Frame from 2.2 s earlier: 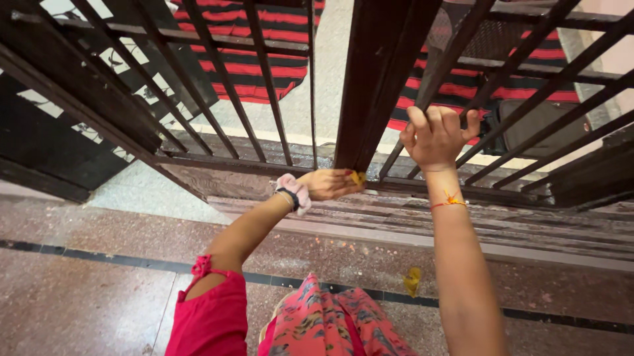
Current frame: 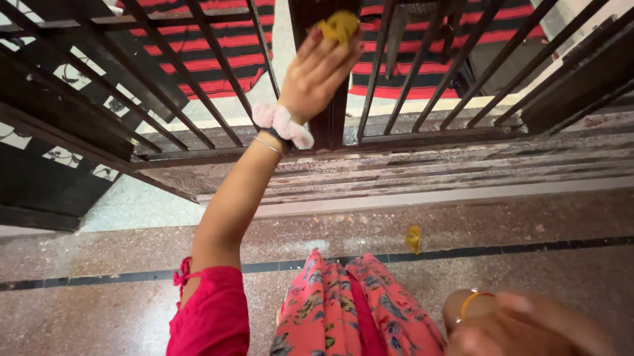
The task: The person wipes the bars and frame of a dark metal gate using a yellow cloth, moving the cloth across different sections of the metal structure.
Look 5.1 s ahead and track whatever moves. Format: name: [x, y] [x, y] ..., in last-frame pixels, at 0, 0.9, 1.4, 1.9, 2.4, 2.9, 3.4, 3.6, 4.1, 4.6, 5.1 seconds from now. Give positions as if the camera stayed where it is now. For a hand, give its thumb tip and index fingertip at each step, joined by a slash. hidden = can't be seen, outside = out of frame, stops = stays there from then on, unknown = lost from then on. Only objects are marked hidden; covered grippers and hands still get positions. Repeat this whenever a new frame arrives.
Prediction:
yellow cloth: [338, 27] [340, 64] [331, 41] [329, 142] [325, 175] [418, 135] [426, 65] [430, 30] [401, 96] [401, 77] [415, 55]
left hand: [341, 66]/[357, 49] [335, 94]/[348, 81] [327, 79]/[342, 62] [314, 159]/[324, 152] [320, 178]/[329, 165] [366, 142]/[391, 120] [359, 62]/[378, 40] [362, 61]/[381, 37] [370, 51]/[391, 29] [371, 50]/[393, 23] [371, 48]/[382, 23]
right hand: outside [360, 79]/[362, 73] [358, 69]/[367, 74] [359, 71]/[361, 71] [324, 174]/[333, 152] [410, 133]/[427, 115] [415, 37]/[410, 38] [420, 12]/[415, 22] [426, 88]/[397, 84] [423, 63]/[400, 73] [447, 17]/[416, 34]

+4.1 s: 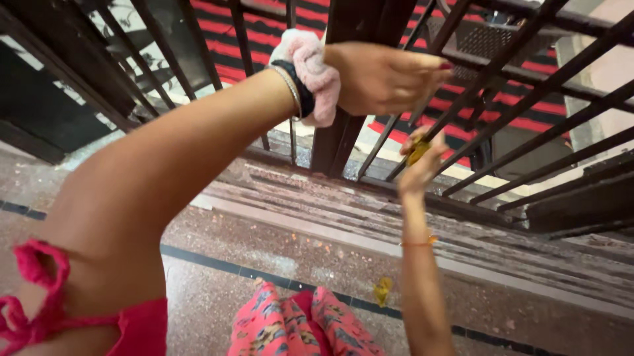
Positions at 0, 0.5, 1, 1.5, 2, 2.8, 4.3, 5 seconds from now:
yellow cloth: [418, 151] [425, 133] [446, 117] [427, 119] [408, 121] [383, 142] [373, 158] [348, 189]
left hand: [402, 97]/[430, 83] [403, 96]/[435, 78] [404, 94]/[424, 74] [402, 99]/[422, 79] [399, 100]/[426, 80] [395, 96]/[426, 81] [400, 91]/[420, 74] [388, 97]/[415, 79]
right hand: [446, 153]/[418, 138] [451, 127]/[425, 129] [491, 92]/[454, 97] [403, 157]/[399, 158] [403, 127]/[413, 112] [384, 122]/[385, 118] [364, 140]/[363, 152] [346, 184]/[355, 174]

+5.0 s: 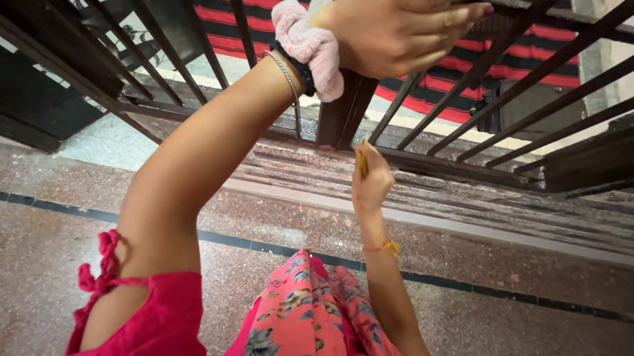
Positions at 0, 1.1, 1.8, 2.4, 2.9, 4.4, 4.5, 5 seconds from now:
yellow cloth: [362, 160] [360, 135] [362, 130] [360, 133] [363, 139] [417, 165] hidden hidden
left hand: [409, 55]/[442, 30] [411, 47]/[444, 25] [413, 58]/[433, 39] [413, 54]/[434, 41] [415, 58]/[431, 46] [427, 65]/[440, 37] [423, 60]/[437, 33] [425, 59]/[441, 31]
right hand: [359, 155]/[368, 143] [351, 165]/[357, 140] [356, 153]/[361, 126] [350, 161]/[359, 130] [351, 168]/[359, 139] [410, 166]/[406, 166] [407, 162]/[402, 165] [395, 158]/[391, 168]

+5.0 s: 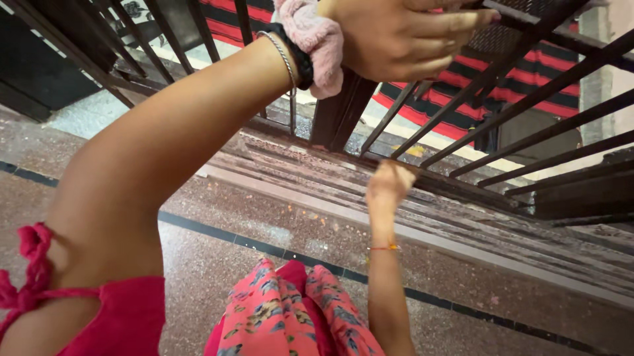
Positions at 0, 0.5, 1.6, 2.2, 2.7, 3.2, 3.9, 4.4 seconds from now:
yellow cloth: hidden hidden [491, 128] [493, 57] [487, 60] [475, 71] [482, 77] [423, 123]
left hand: [424, 61]/[442, 34] [412, 57]/[441, 32] [418, 50]/[440, 33] [420, 51]/[447, 36] [421, 49]/[452, 32] [418, 49]/[457, 28] [429, 64]/[475, 37] [469, 79]/[511, 74]
right hand: [386, 164]/[380, 173] [404, 164]/[412, 169] [507, 142]/[531, 117] [484, 66]/[503, 70] [484, 69]/[504, 64] [482, 75]/[504, 67] [496, 84]/[502, 73] [433, 121]/[433, 119]

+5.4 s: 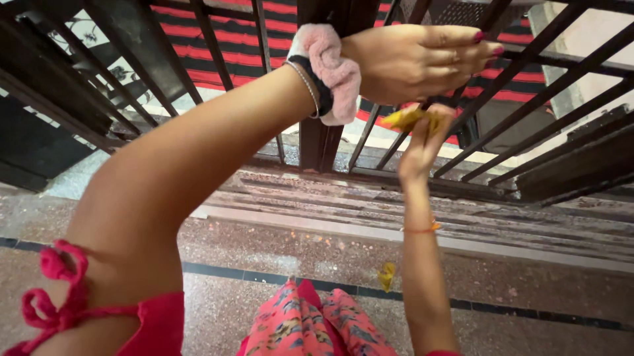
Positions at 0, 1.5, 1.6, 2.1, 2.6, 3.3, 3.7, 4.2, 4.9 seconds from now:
yellow cloth: [412, 120] [389, 148] [387, 153] [392, 146] [379, 164] [377, 161] [427, 175] [485, 88] [414, 161]
left hand: [432, 89]/[471, 64] [426, 78]/[459, 60] [424, 79]/[459, 61] [425, 79]/[461, 60] [429, 80]/[461, 62] [426, 81]/[459, 61] [434, 78]/[466, 58] [438, 83]/[467, 61] [444, 82]/[470, 64]
right hand: [427, 119]/[427, 115] [395, 143]/[396, 141] [392, 150]/[392, 147] [394, 142]/[402, 143] [383, 164]/[388, 157] [382, 171]/[385, 153] [429, 177]/[439, 159] [491, 76]/[487, 77] [414, 159]/[416, 155]

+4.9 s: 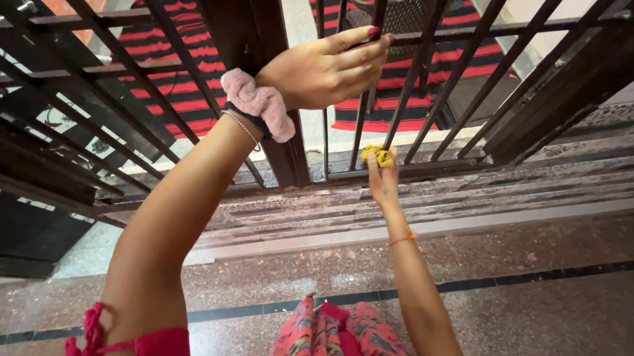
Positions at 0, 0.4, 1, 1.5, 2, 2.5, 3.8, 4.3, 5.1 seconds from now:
yellow cloth: [377, 155] [391, 80] [380, 149] [394, 72] [389, 120] [390, 116] [375, 156] [402, 166] [378, 182]
left hand: [360, 80]/[374, 59] [353, 84]/[372, 64] [353, 82]/[377, 59] [358, 85]/[375, 60] [356, 82]/[377, 64] [364, 76]/[382, 69] [402, 90]/[417, 79] [403, 90]/[410, 81] [409, 85]/[421, 74]
right hand: [376, 153]/[378, 149] [412, 77]/[403, 61] [389, 153]/[386, 142] [407, 70]/[402, 57] [398, 109]/[387, 113] [399, 109]/[386, 111] [371, 157]/[378, 148] [401, 171]/[403, 156] [385, 194]/[380, 179]

